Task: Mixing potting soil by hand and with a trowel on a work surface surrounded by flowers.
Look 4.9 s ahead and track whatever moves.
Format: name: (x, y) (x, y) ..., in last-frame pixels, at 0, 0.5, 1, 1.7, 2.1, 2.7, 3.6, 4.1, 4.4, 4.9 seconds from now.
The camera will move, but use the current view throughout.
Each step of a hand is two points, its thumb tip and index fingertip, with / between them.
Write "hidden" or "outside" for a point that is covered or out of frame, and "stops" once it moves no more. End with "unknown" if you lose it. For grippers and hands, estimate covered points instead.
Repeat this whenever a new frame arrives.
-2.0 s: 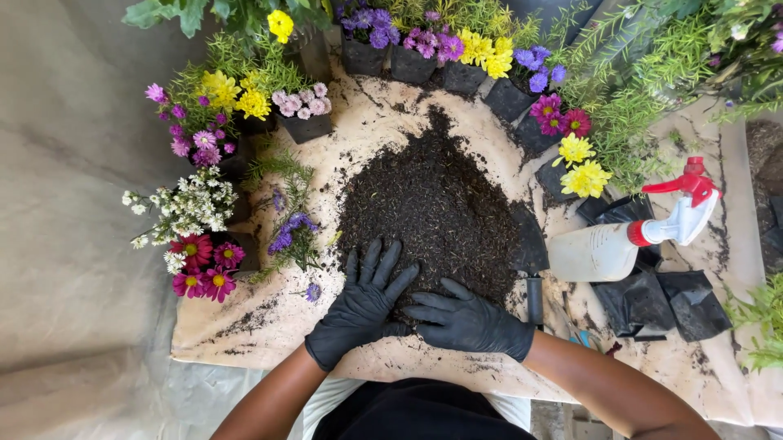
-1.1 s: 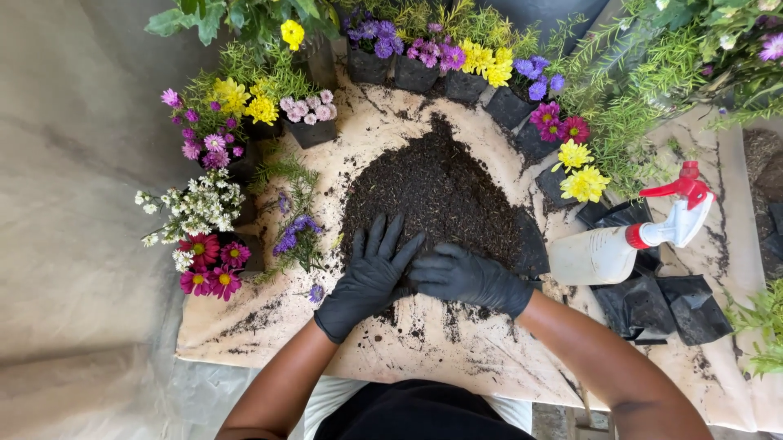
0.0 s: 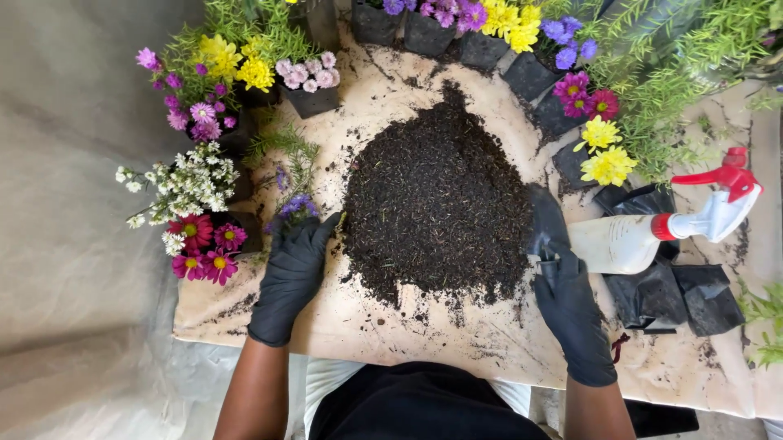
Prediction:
black garden trowel: (548, 235) (559, 236) (543, 218) (533, 193) (495, 247) (405, 323) (402, 262) (378, 240) (368, 322) (365, 277)
left hand: (320, 253)/(336, 211) (366, 252)/(362, 211) (353, 247)/(334, 206) (390, 242)/(370, 198) (341, 230)/(343, 194) (308, 227)/(320, 198) (310, 239)/(320, 201) (291, 239)/(314, 197) (272, 218)/(310, 188) (270, 217)/(310, 192)
right hand: (541, 276)/(556, 244) (564, 269)/(564, 245) (550, 237)/(534, 243) (548, 214)/(528, 205) (507, 294)/(509, 263) (463, 327)/(413, 324) (437, 295)/(412, 267) (400, 282)/(382, 258) (412, 337)/(381, 332) (406, 317)/(374, 297)

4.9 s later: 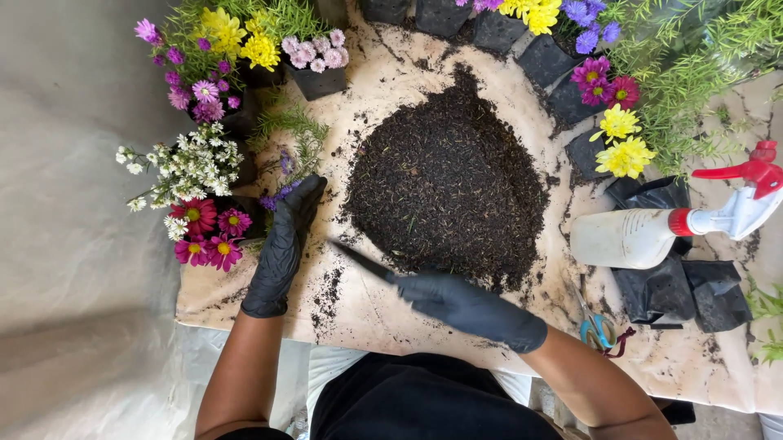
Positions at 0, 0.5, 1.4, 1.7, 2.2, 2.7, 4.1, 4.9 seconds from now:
black garden trowel: (373, 268) (361, 246) (354, 261) (382, 212) (366, 318) (342, 266) (469, 248) (508, 247)
left hand: (274, 203)/(315, 177) (272, 204)/(316, 177) (266, 197)/(305, 170) (293, 201)/(315, 175) (275, 206)/(303, 180) (260, 202)/(291, 175) (376, 213)/(376, 177) (385, 218)/(383, 180)
right hand: (411, 308)/(379, 287) (398, 288)/(368, 262) (384, 304)/(358, 268) (404, 254)/(393, 221) (415, 329)/(382, 322) (376, 293)/(347, 273) (508, 289)/(481, 275) (548, 275)/(529, 260)

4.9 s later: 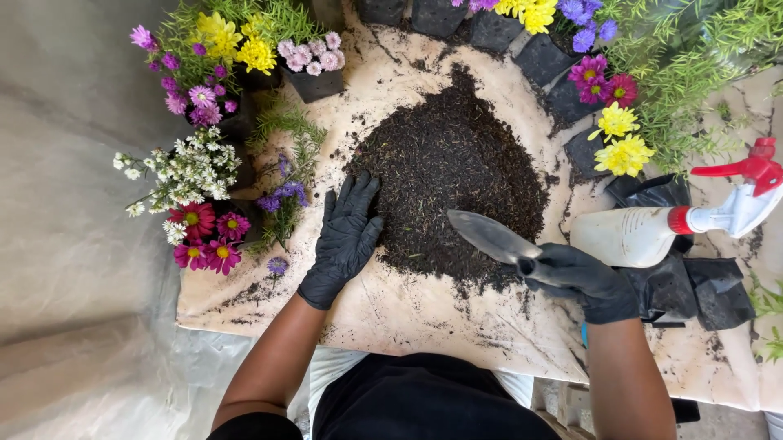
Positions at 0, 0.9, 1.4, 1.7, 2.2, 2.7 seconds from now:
black garden trowel: (504, 244) (539, 249) (560, 240) (546, 235) (547, 212) (541, 217)
left hand: (380, 218)/(377, 180) (435, 288)/(464, 278) (515, 244)/(536, 219) (469, 179)/(485, 152) (474, 200)/(485, 160) (458, 195)/(463, 147)
right hand: (545, 272)/(526, 257) (574, 296)/(570, 274) (565, 287)/(573, 276) (554, 274)/(560, 262) (548, 257)/(558, 233) (617, 309)/(605, 294)

